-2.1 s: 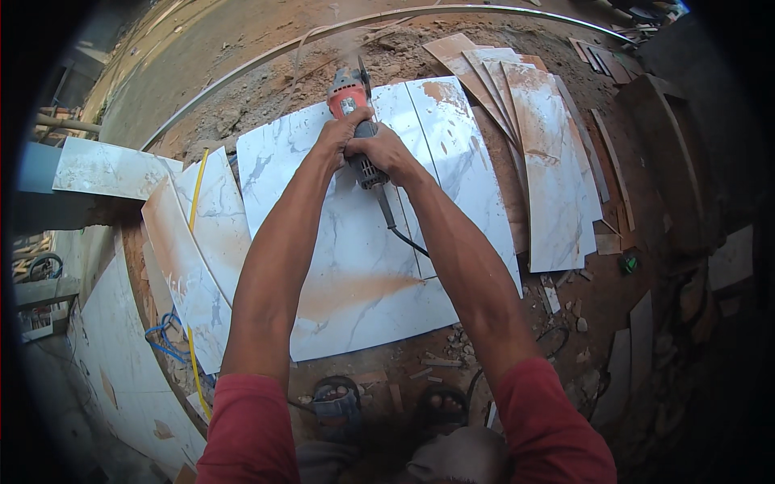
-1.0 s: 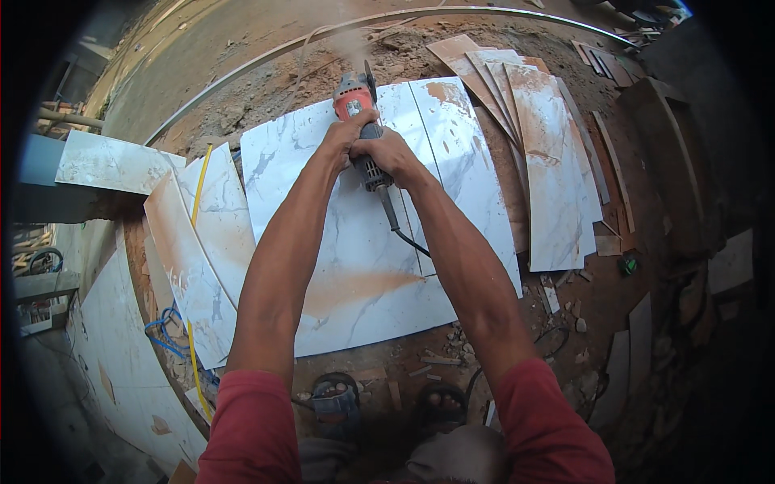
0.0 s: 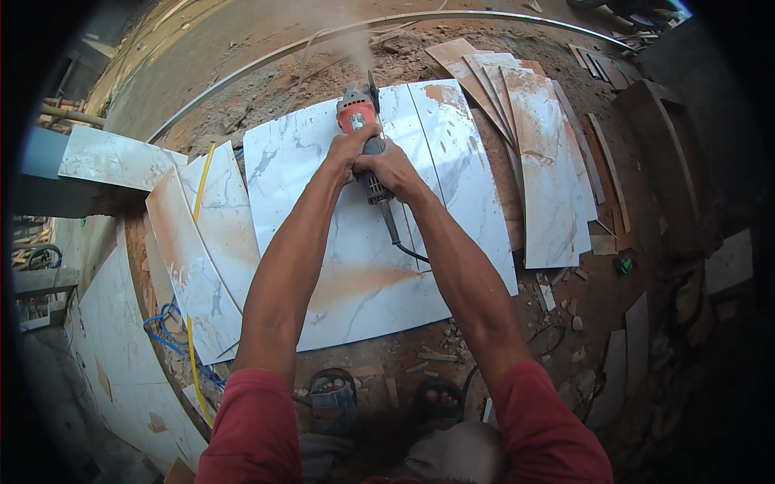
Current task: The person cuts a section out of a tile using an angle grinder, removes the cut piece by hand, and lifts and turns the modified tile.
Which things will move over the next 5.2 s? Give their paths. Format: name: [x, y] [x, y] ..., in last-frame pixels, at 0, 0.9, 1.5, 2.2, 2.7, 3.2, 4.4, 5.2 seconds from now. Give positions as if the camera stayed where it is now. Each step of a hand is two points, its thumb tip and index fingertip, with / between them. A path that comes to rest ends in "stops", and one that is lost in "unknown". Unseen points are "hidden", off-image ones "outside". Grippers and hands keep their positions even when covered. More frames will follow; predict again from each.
red angle grinder: [360, 125] [362, 132] [362, 138] [362, 141] [364, 148] [365, 151] [368, 158] [369, 167]
right hand: [358, 164]/[362, 159] [357, 175]/[366, 166] [359, 182]/[368, 171] [360, 186]/[365, 177] [361, 192]/[370, 180] [363, 196]/[371, 185] [367, 207]/[373, 196] [368, 218]/[375, 201]

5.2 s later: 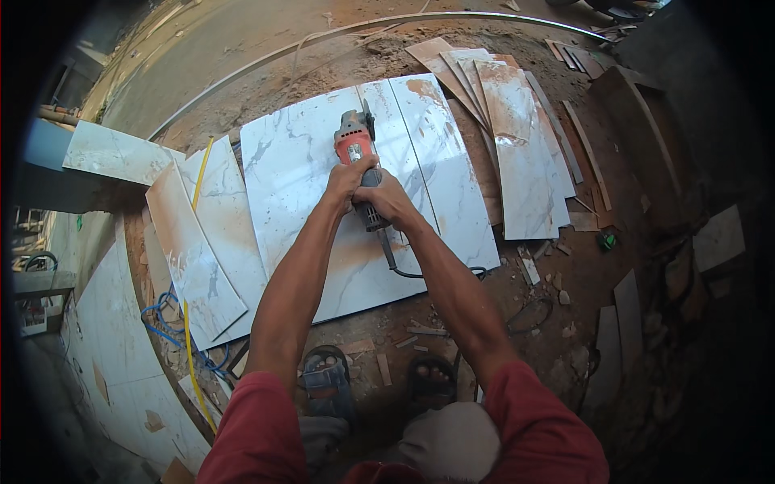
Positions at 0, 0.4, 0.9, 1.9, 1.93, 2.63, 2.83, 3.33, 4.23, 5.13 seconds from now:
red angle grinder: [356, 152] [358, 154] [358, 159] [359, 167] [358, 167] [361, 174] [361, 177] [361, 179] [363, 185] [368, 192]
left hand: [374, 158]/[372, 168] [374, 159]/[372, 169] [375, 164]/[373, 174] [377, 172]/[375, 183] [376, 172]/[374, 183] [377, 179]/[375, 188] [377, 182]/[375, 191] [378, 185]/[376, 194] [381, 191]/[379, 201] [387, 199]/[384, 209]
right hand: [355, 196]/[362, 184] [357, 196]/[364, 185] [357, 202]/[364, 191] [357, 211]/[365, 198] [357, 211]/[363, 198] [360, 219]/[367, 201] [361, 223]/[368, 205] [361, 226]/[368, 209] [364, 233]/[370, 214] [367, 238]/[375, 222]

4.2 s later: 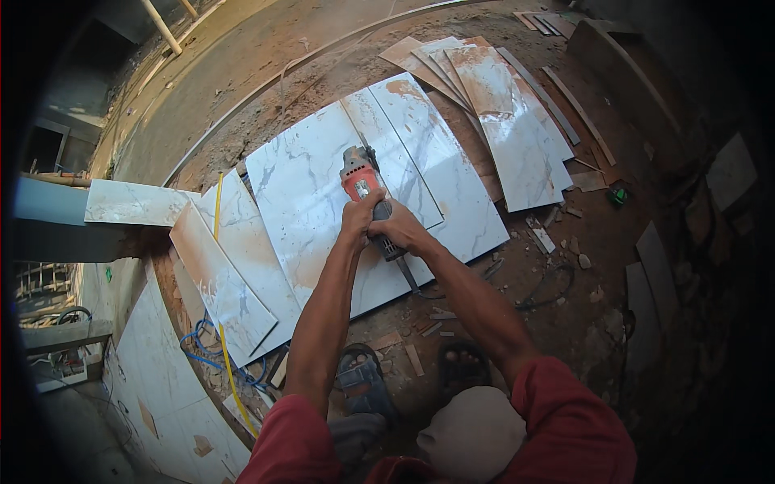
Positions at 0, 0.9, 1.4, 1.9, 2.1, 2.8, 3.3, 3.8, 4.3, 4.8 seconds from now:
red angle grinder: [363, 188] [369, 192] [370, 194] [374, 201] [373, 201] [374, 209] [377, 213] [375, 213] [377, 214] [385, 218]
left hand: [380, 190]/[381, 199] [387, 195]/[388, 206] [389, 198]/[389, 207] [390, 202]/[390, 211] [390, 203]/[390, 212] [391, 210]/[392, 218] [393, 213]/[394, 221] [393, 214]/[393, 222] [395, 217]/[396, 226] [401, 221]/[400, 231]
right hand: [371, 230]/[376, 214] [374, 234]/[381, 219] [376, 236]/[383, 220] [377, 240]/[385, 225] [378, 243]/[385, 227] [380, 249]/[385, 230] [383, 254]/[388, 233] [382, 253]/[389, 231] [384, 256]/[391, 233] [387, 261]/[394, 239]

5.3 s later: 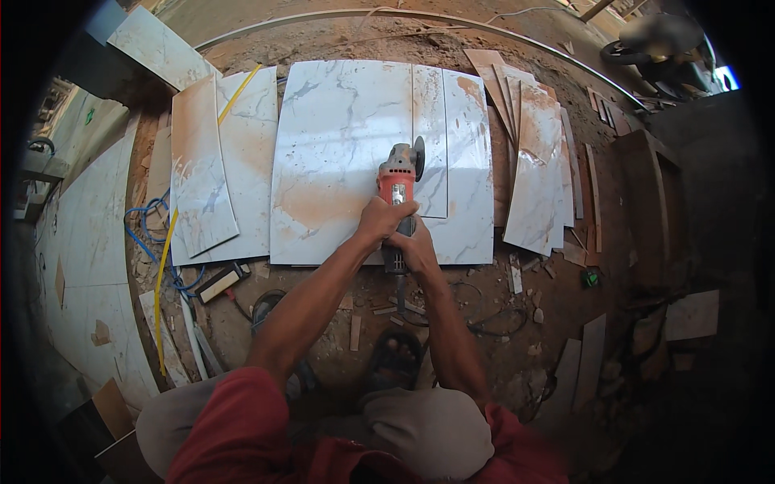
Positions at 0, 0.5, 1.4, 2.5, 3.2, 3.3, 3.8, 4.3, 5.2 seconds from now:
red angle grinder: [397, 194] [403, 198] [400, 202] [400, 205] [402, 213] [402, 211] [398, 215] [403, 220] [402, 222]
left hand: [415, 204]/[406, 213] [420, 209]/[412, 216] [413, 213]/[405, 221] [414, 216]/[404, 226] [417, 225]/[408, 234] [416, 223]/[408, 232] [416, 227]/[407, 236] [417, 232]/[406, 239] [416, 234]/[408, 240]
right hand: [388, 232]/[397, 215] [392, 236]/[401, 218] [388, 241]/[399, 223] [385, 247]/[396, 228] [389, 255]/[400, 235] [388, 253]/[399, 233] [387, 258]/[398, 237] [387, 262]/[398, 242] [387, 264]/[399, 244]

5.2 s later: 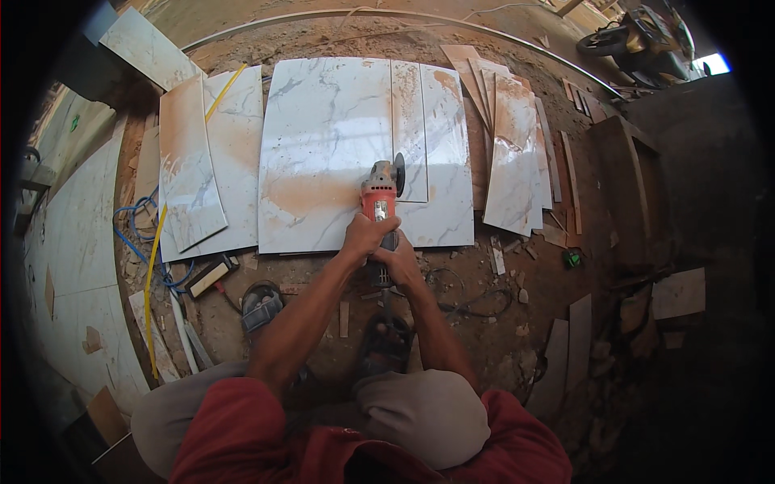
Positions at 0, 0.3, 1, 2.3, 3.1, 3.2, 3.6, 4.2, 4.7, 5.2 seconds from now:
red angle grinder: [380, 209] [380, 211] [381, 214] [379, 214] [380, 216] [382, 218] [386, 215] [458, 230] [514, 304] [536, 317]
left hand: [395, 219]/[387, 227] [395, 221]/[387, 229] [395, 224]/[386, 232] [395, 226]/[385, 234] [397, 228]/[386, 235] [398, 229]/[387, 236] [402, 226]/[391, 231] [435, 206]/[465, 217] [483, 286]/[473, 286] [332, 191]/[329, 170]
right hand: [369, 249]/[379, 231] [369, 251]/[378, 234] [368, 253]/[378, 235] [369, 255]/[380, 238] [370, 256]/[380, 238] [370, 258]/[381, 239] [374, 257]/[385, 236] [437, 282]/[448, 246] [485, 330]/[507, 313] [515, 332]/[542, 333]

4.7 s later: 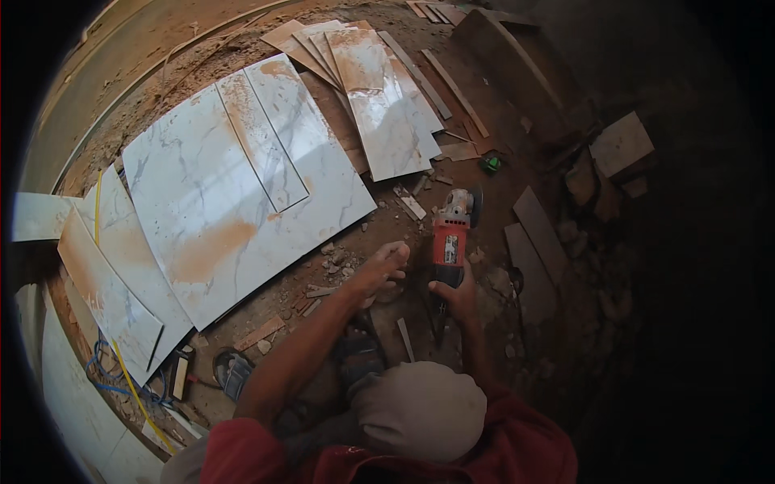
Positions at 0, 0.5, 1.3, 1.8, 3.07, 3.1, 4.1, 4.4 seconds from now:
red angle grinder: [451, 246] [486, 240] [486, 240] [489, 244] [496, 246] [491, 243] [480, 232] [480, 232]
narrow white marble tile strip: [260, 138] [260, 138] [260, 138] [269, 143] [260, 97] [256, 94] [407, 173] [410, 107]
left hand: [405, 248]/[401, 249] [222, 238]/[212, 219] [234, 79]/[221, 75] [247, 65]/[233, 76] outside/[234, 25] outside/[229, 22] [278, 83]/[268, 83] [218, 198]/[215, 198]
right hand: [434, 286]/[450, 256] [472, 264]/[500, 251] [471, 263]/[499, 248] [474, 271]/[497, 257] [482, 266]/[508, 257] [479, 260]/[502, 252] [437, 235]/[423, 219] [434, 157]/[422, 152]

